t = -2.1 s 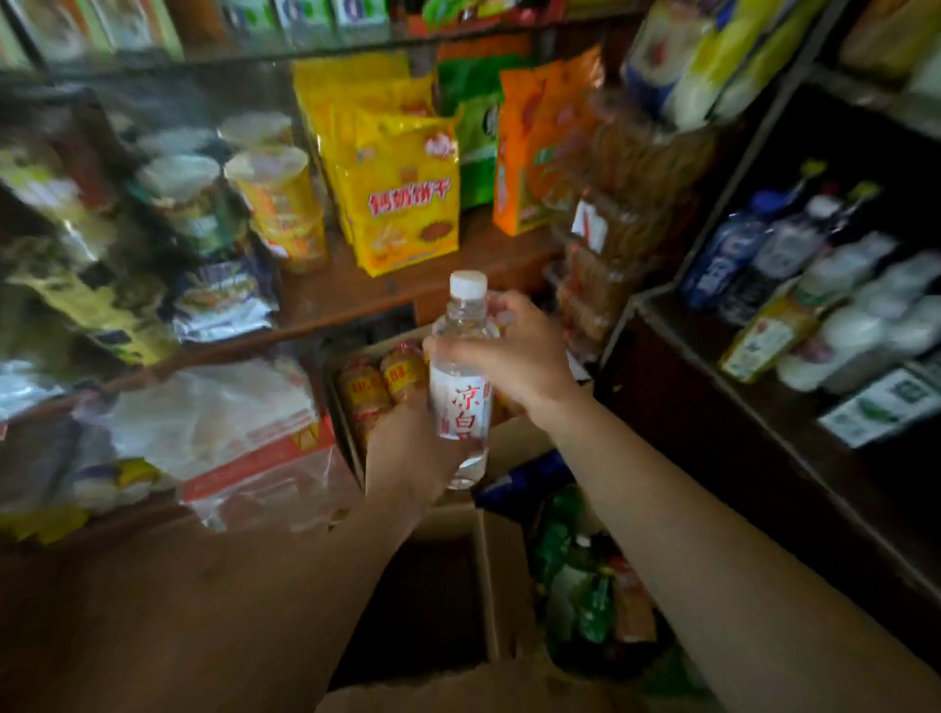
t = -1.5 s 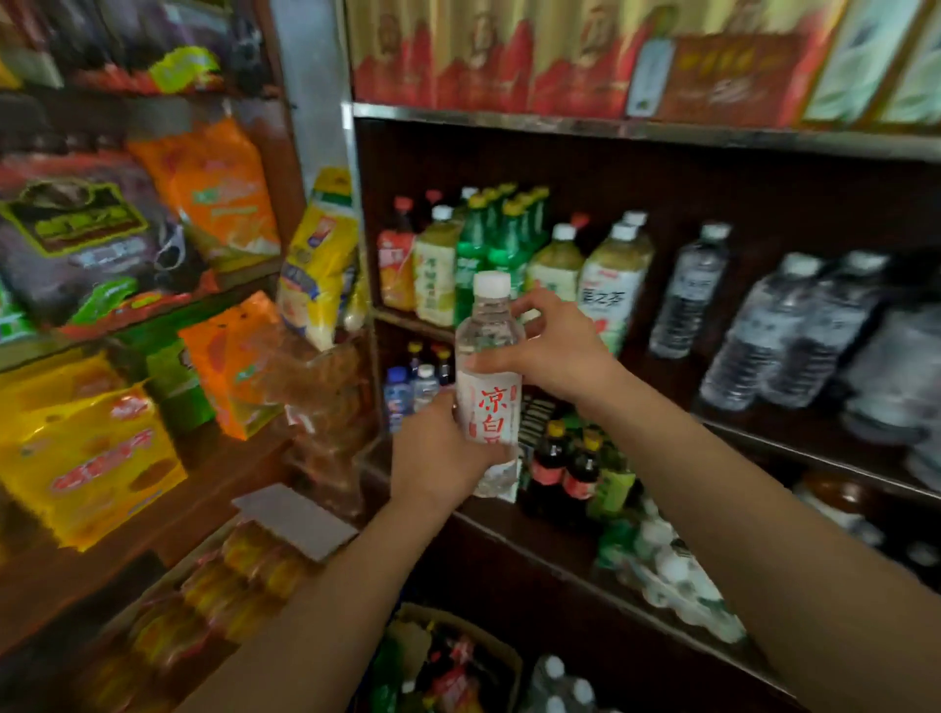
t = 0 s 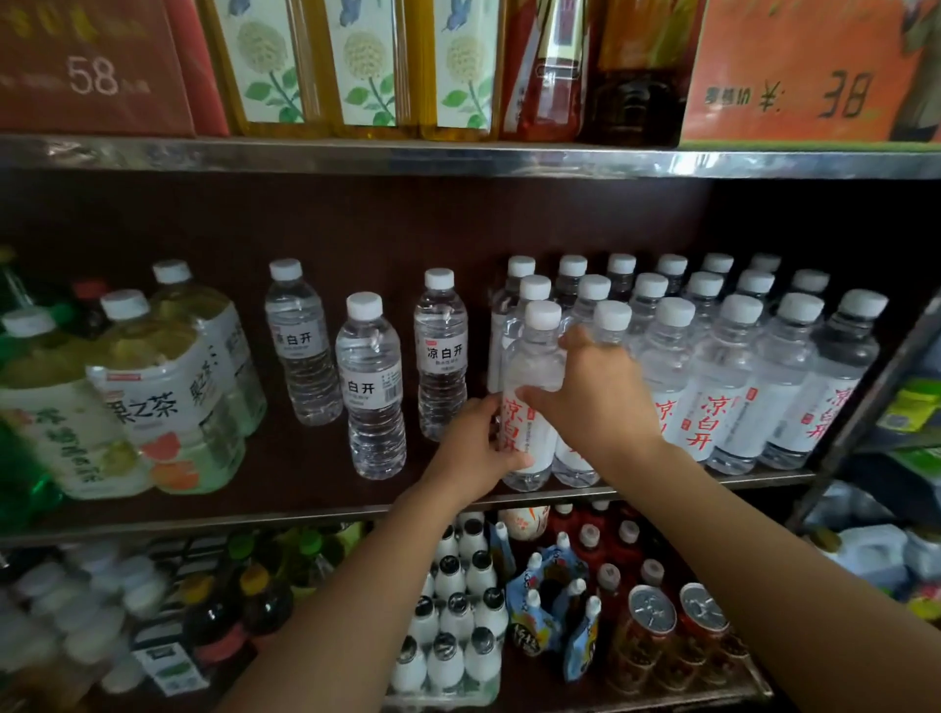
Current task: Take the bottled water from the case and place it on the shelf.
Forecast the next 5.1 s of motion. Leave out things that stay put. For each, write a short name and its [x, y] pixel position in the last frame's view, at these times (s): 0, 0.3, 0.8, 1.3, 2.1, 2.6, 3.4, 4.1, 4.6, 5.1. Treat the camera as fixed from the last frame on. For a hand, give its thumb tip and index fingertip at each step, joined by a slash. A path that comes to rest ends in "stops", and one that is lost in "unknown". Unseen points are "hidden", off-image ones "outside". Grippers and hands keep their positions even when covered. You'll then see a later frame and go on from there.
ribbed water bottle with black lettering: hidden hidden outside outside outside outside outside [453, 397] [454, 365] [463, 344]
ribbed water bottle with black lettering: [440, 356] [440, 356] [440, 356] [440, 356] [440, 356] [440, 356] [440, 356] [440, 356] [441, 335] [463, 317]
left hand: [532, 464]/[516, 401] [512, 486]/[465, 418] [390, 644]/[370, 592] outside outside outside outside [474, 476]/[462, 438] [483, 433]/[466, 411] [490, 406]/[468, 387]
right hand: [522, 380]/[563, 338] [509, 392]/[558, 358] [425, 566]/[454, 531] outside outside outside outside [440, 393]/[463, 355] [451, 355]/[465, 322] [457, 341]/[480, 304]

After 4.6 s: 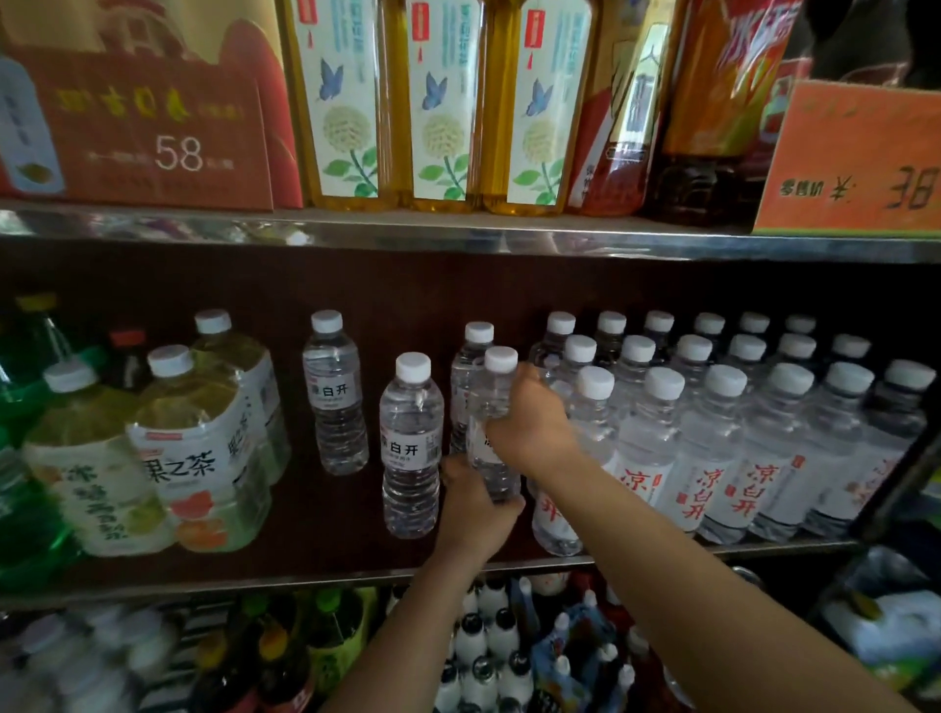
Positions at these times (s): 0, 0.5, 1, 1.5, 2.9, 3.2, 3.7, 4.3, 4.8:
ribbed water bottle with black lettering: [494, 423] [501, 401] [512, 411] [510, 393] stops
ribbed water bottle with black lettering: hidden hidden hidden hidden outside outside outside [455, 508] [500, 457]
ribbed water bottle with black lettering: [469, 382] [495, 368] [489, 358] stops
left hand: [518, 492]/[502, 468] [524, 462]/[498, 438] [543, 482]/[478, 427] [486, 578]/[475, 558] outside outside outside [488, 487]/[468, 411] [533, 440]/[505, 400]
right hand: [494, 415]/[507, 381] [498, 399]/[519, 361] [506, 366]/[537, 314] [506, 518]/[497, 518] outside outside outside [423, 595]/[458, 502] [479, 496]/[519, 472]

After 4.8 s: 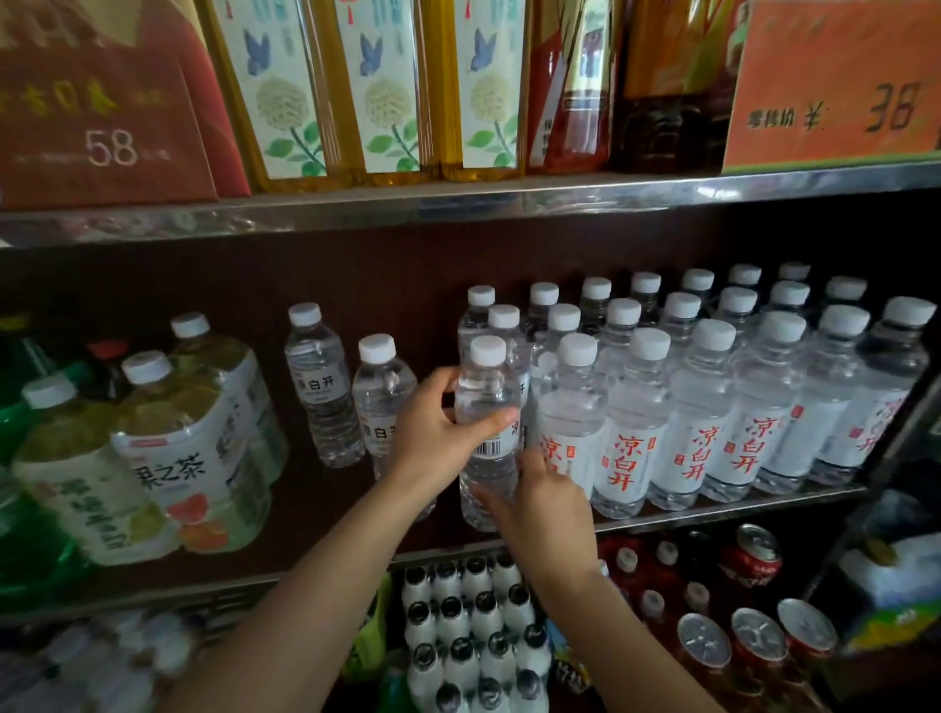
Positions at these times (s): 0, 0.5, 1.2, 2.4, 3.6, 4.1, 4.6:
ribbed water bottle with black lettering: [488, 434] [507, 431] stops
left hand: [520, 414]/[489, 376] [546, 420]/[507, 380] [474, 564]/[441, 522] outside outside outside outside/[443, 667]
right hand: [473, 475]/[513, 448] [502, 484]/[526, 466] [498, 536]/[524, 516] outside outside outside outside/[446, 705]

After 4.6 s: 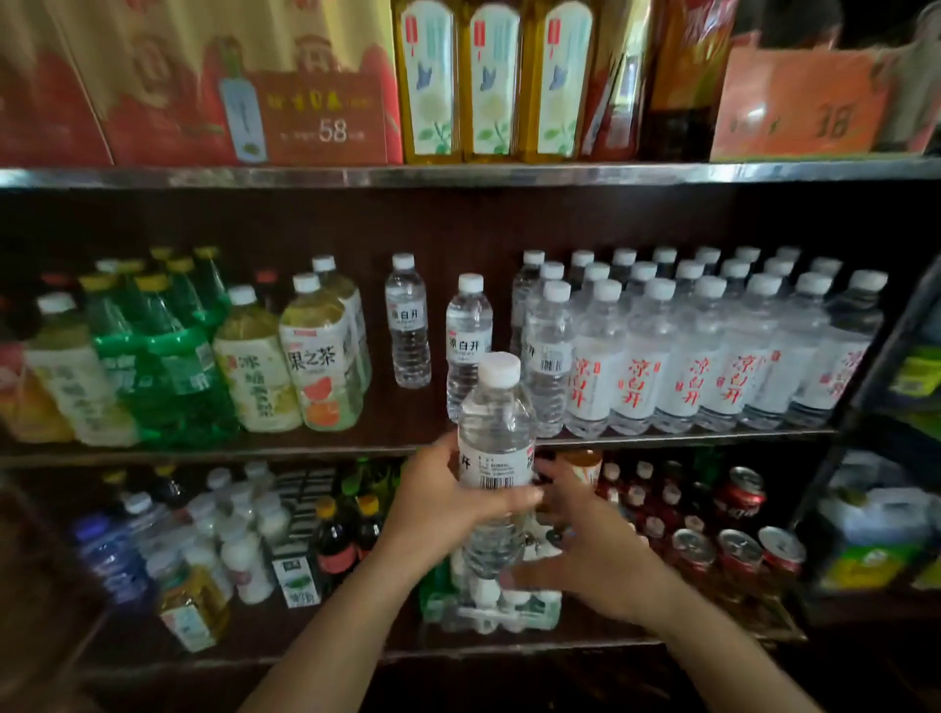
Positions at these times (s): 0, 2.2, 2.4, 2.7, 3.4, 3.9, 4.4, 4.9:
ribbed water bottle with black lettering: [497, 463] [498, 322] [496, 335] [479, 351] [489, 334] [495, 338] [489, 345] [496, 334]
left hand: [539, 499]/[509, 446] [525, 374]/[480, 326] [507, 393]/[470, 357] [461, 422]/[447, 398] [509, 316]/[486, 314] [514, 322]/[488, 314] [510, 331]/[484, 313] [471, 404]/[441, 376]

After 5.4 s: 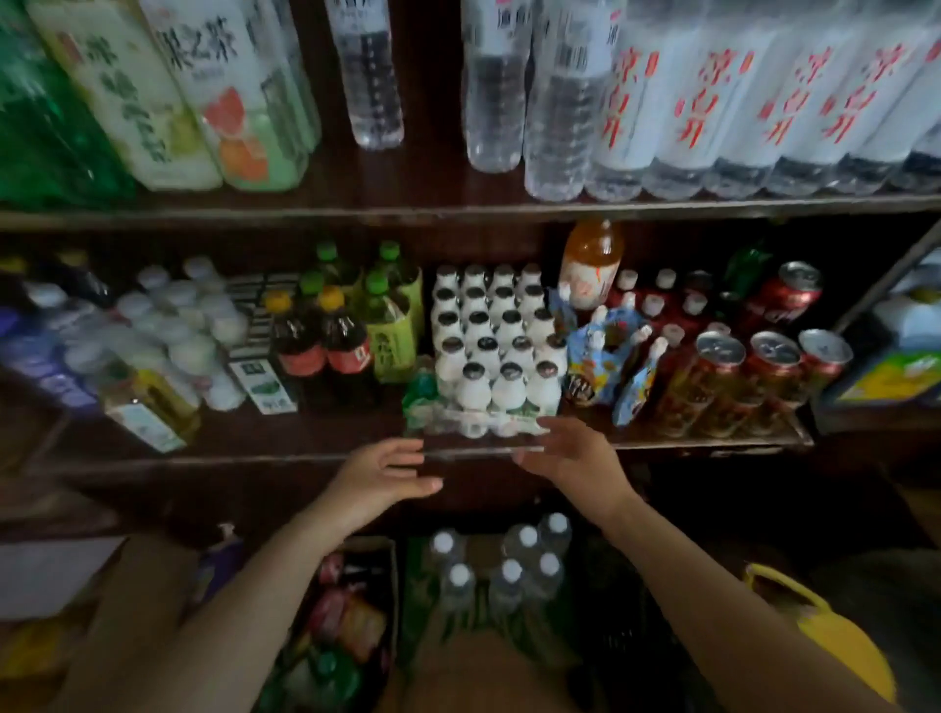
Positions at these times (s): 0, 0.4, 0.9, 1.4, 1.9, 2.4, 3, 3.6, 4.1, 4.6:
ribbed water bottle with black lettering: [457, 590] [457, 590] [457, 586] [454, 591] [450, 526] [445, 182] [479, 95] [501, 91] [499, 96] [499, 102]
left hand: [438, 489]/[428, 449] [455, 607]/[437, 555] [477, 617]/[450, 573] [475, 622]/[454, 584] [481, 580]/[460, 530] [481, 238]/[446, 157] [503, 95]/[481, 53] [531, 86]/[492, 52] [513, 101]/[476, 43] [512, 113]/[456, 67]
right hand: [513, 453]/[534, 423] [472, 591]/[489, 559] [448, 646]/[465, 597] [448, 622]/[458, 595] [442, 591]/[456, 545] [411, 259]/[476, 203] [459, 120]/[497, 82] [499, 120]/[515, 107] [505, 118]/[510, 120] [508, 124]/[515, 129]

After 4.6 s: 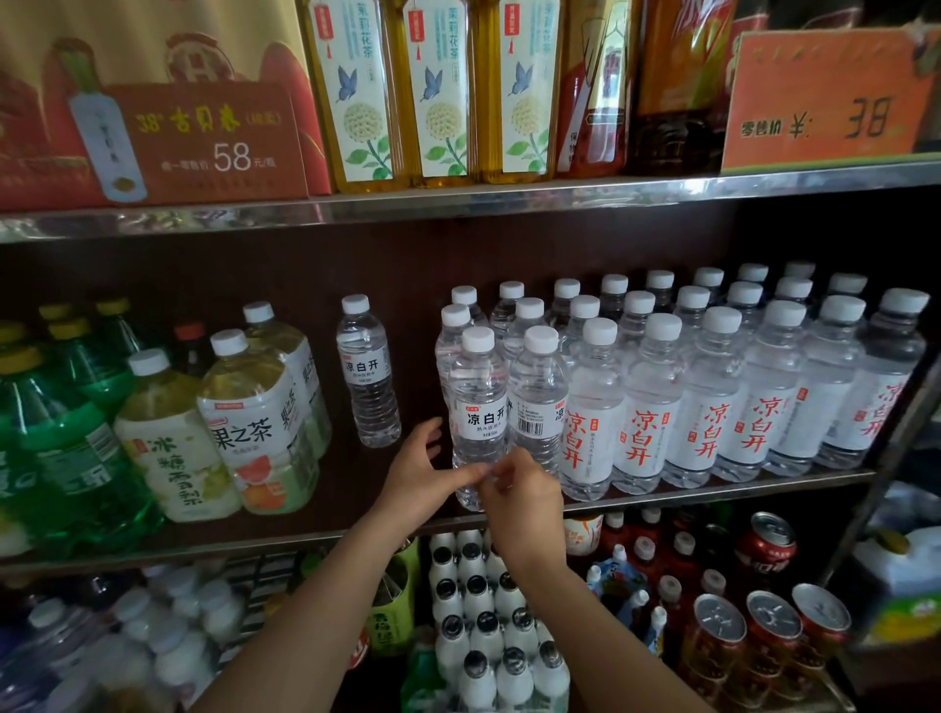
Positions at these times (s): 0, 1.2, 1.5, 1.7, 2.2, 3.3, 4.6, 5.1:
ribbed water bottle with black lettering: outside outside outside outside outside [348, 661] [411, 365] [416, 349]
left hand: [489, 466]/[442, 415] outside outside outside outside [388, 710]/[360, 600] [431, 373]/[408, 351] [426, 354]/[407, 336]
right hand: [486, 471]/[492, 473] outside outside outside outside outside/[373, 678] [382, 455]/[405, 427] [390, 435]/[417, 413]

